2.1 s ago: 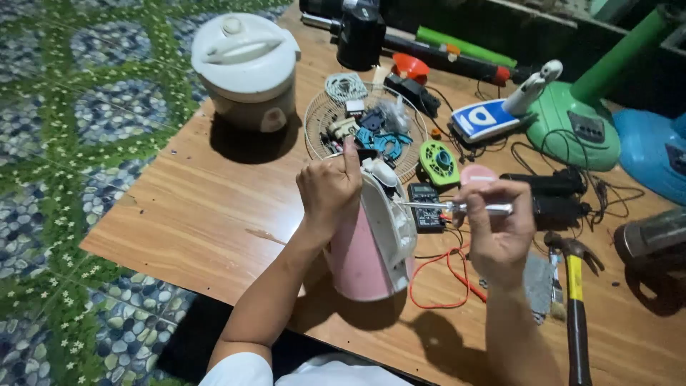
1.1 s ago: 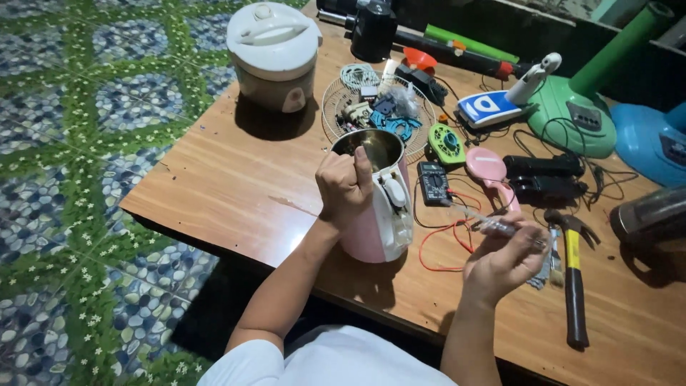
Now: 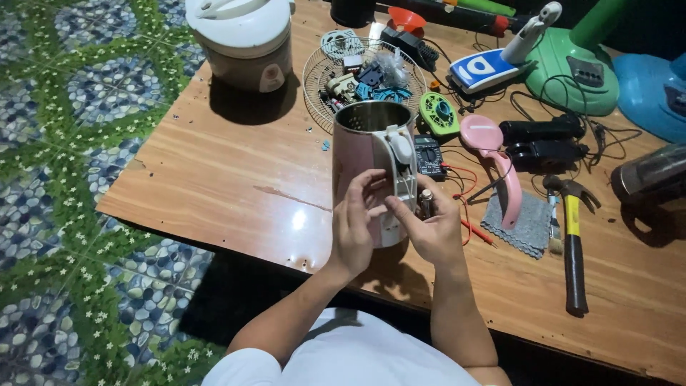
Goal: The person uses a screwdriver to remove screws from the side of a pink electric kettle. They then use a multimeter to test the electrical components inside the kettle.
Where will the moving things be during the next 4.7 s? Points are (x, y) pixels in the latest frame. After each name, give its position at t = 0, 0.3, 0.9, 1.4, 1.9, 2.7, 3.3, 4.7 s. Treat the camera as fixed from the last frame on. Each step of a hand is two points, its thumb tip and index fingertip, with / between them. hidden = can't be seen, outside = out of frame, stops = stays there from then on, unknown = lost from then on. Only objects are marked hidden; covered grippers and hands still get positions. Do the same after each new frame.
pink electric kettle: (368, 166) (365, 174) (362, 182) (367, 179) (364, 173) (375, 171) (386, 172) (386, 172)
clear-handled screwdriver: (426, 204) (425, 216) (487, 230) (481, 222) (451, 225) (458, 228) (469, 237) (471, 240)
small white switch cap: (401, 148) (392, 168) (390, 163) (398, 163) (392, 164) (409, 175) (423, 186) (430, 194)
left hand: (356, 186)/(387, 167) (364, 149)/(407, 159) (353, 147)/(410, 172) (365, 149)/(424, 173) (361, 155)/(429, 174) (373, 162)/(434, 193) (404, 170)/(436, 188) (410, 183)/(436, 193)
right hand: (389, 206)/(396, 184) (387, 213)/(398, 179) (516, 221)/(470, 197) (481, 214)/(488, 211) (450, 224)/(454, 222) (451, 225)/(464, 220) (463, 235)/(472, 234) (466, 242)/(483, 238)

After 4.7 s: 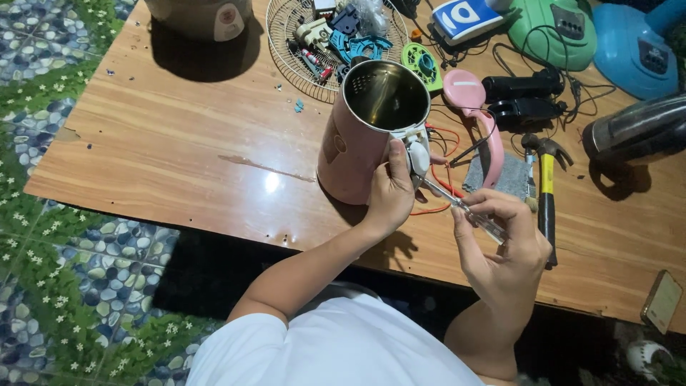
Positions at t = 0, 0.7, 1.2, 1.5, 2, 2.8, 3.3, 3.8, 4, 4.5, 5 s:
clear-handled screwdriver: (464, 208) (466, 208) (464, 207) (467, 205) (468, 204) (469, 203) (467, 204) (466, 204) (465, 204) (460, 198) (448, 198)
left hand: (397, 146)/(423, 155) (397, 147)/(433, 158) (396, 147)/(438, 158) (394, 147)/(437, 153) (395, 148)/(442, 158) (394, 149)/(440, 155) (395, 148)/(441, 155) (393, 150)/(437, 153) (395, 150)/(439, 159) (391, 153)/(437, 163) (395, 156)/(429, 173)
right hand: (458, 210)/(478, 207) (459, 210)/(481, 201) (456, 210)/(482, 201) (458, 208)/(484, 204) (459, 207)/(485, 202) (458, 204)/(484, 198) (457, 204)/(483, 200) (454, 204)/(481, 201) (454, 205)/(479, 201) (454, 196)/(478, 198) (440, 200)/(453, 206)

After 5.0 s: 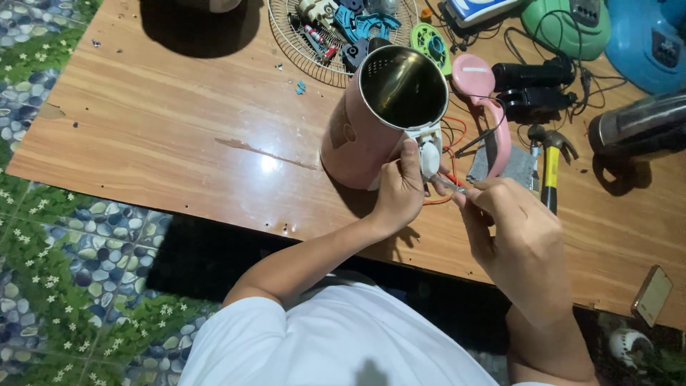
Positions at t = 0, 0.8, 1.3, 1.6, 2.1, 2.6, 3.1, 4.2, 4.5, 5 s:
clear-handled screwdriver: (467, 193) (509, 217) (454, 189) (450, 190) (452, 190) (445, 192) (449, 189) (447, 193) (446, 195) (453, 194)
small white switch cap: (430, 159) (432, 165) (431, 167) (430, 168) (431, 170) (429, 169) (428, 167) (428, 171) stops
left hand: (410, 144)/(442, 163) (416, 149)/(438, 175) (411, 136)/(430, 187) (408, 138)/(426, 190) (414, 137)/(428, 191) (408, 144)/(435, 205) (410, 146)/(436, 202) (403, 139)/(433, 194) stops
right hand: (458, 195)/(473, 203) (495, 220)/(515, 209) (421, 177)/(437, 150) (423, 173)/(435, 150) (423, 175)/(441, 148) (424, 177)/(431, 146) (420, 176)/(429, 145) (429, 177)/(430, 144) (426, 181)/(429, 145) (428, 183)/(429, 147)

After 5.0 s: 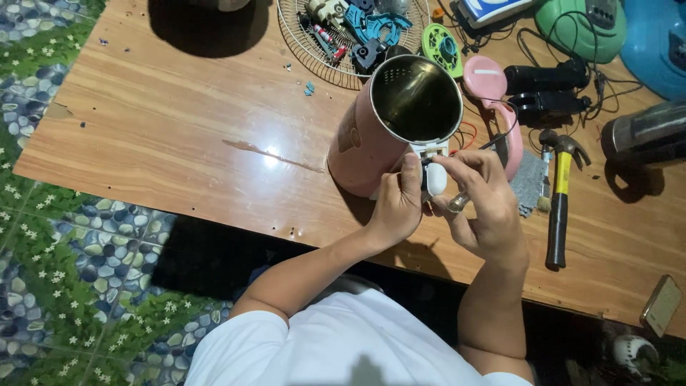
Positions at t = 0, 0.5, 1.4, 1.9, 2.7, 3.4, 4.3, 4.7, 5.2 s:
clear-handled screwdriver: (460, 202) (458, 222) (465, 211) (445, 169) (486, 164) (507, 159) (505, 135) (497, 131) (496, 113)
small white switch cap: (436, 179) (435, 176) (450, 165) (440, 171) (431, 177) stops
left hand: (413, 151)/(440, 202) (413, 151)/(434, 205) (408, 151)/(438, 204) (419, 127)/(441, 170) (397, 92)/(438, 153) (397, 82)/(441, 145) (391, 71)/(436, 134) (386, 67)/(433, 132) (392, 75)/(436, 134)
right hand: (434, 189)/(436, 153) (434, 189)/(439, 169) (451, 169)/(455, 146) (438, 173)/(439, 173) (492, 154)/(481, 140) (496, 151)/(550, 121) (490, 113)/(540, 78) (479, 111)/(529, 76) (472, 97)/(537, 73)

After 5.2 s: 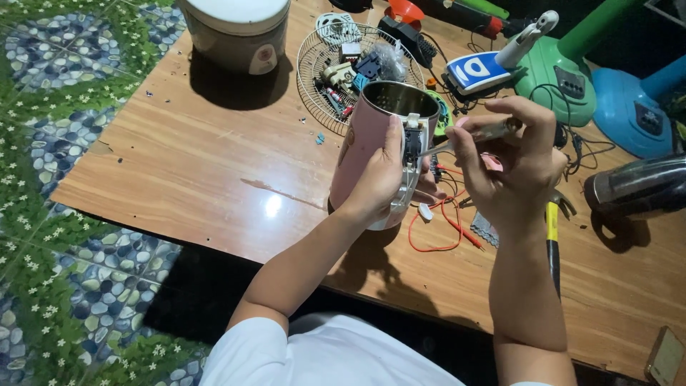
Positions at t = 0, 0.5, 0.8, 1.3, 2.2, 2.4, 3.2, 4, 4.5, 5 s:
clear-handled screwdriver: (472, 136) (468, 127) (467, 122) (463, 124) (453, 126) (451, 127) (455, 120) (451, 126) stops
left hand: (392, 117)/(428, 165) (389, 113)/(428, 162) (390, 114)/(429, 153) (392, 112)/(430, 149) (394, 116)/(435, 141) (389, 114)/(427, 145) (390, 112)/(430, 156) (386, 114)/(425, 140) (387, 114)/(425, 137) (383, 109)/(422, 147)
right hand: (453, 127)/(497, 104) (449, 115)/(492, 98) (447, 108)/(492, 91) (444, 129)/(475, 100) (443, 133)/(468, 125) (448, 126)/(465, 117) (464, 129)/(466, 107) (470, 130)/(458, 117) (475, 129)/(462, 118) (472, 124)/(463, 113)

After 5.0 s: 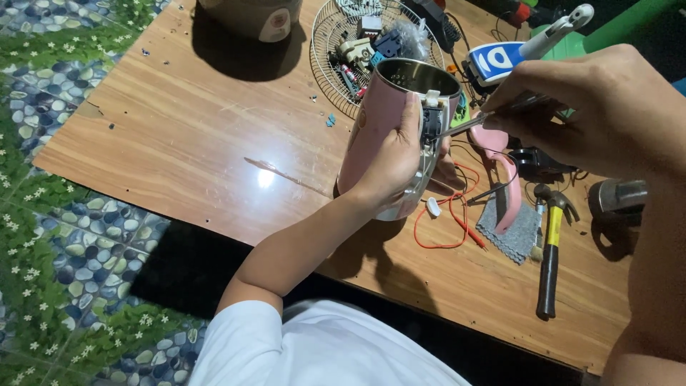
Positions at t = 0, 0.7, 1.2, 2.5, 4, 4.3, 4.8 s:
clear-handled screwdriver: (485, 117) (482, 121) (474, 125) (478, 122) (473, 122) (469, 121) (470, 128)
left hand: (411, 96)/(448, 141) (415, 99)/(451, 139) (412, 99)/(450, 154) (406, 101)/(445, 142) (408, 102)/(449, 158) (408, 103)/(451, 150) (404, 107)/(445, 129)
right hand: (509, 121)/(502, 108) (508, 123)/(498, 111) (499, 120)/(491, 114) (492, 118)/(494, 104) (481, 118)/(492, 114) (480, 114)/(486, 111) (478, 125)/(493, 120)

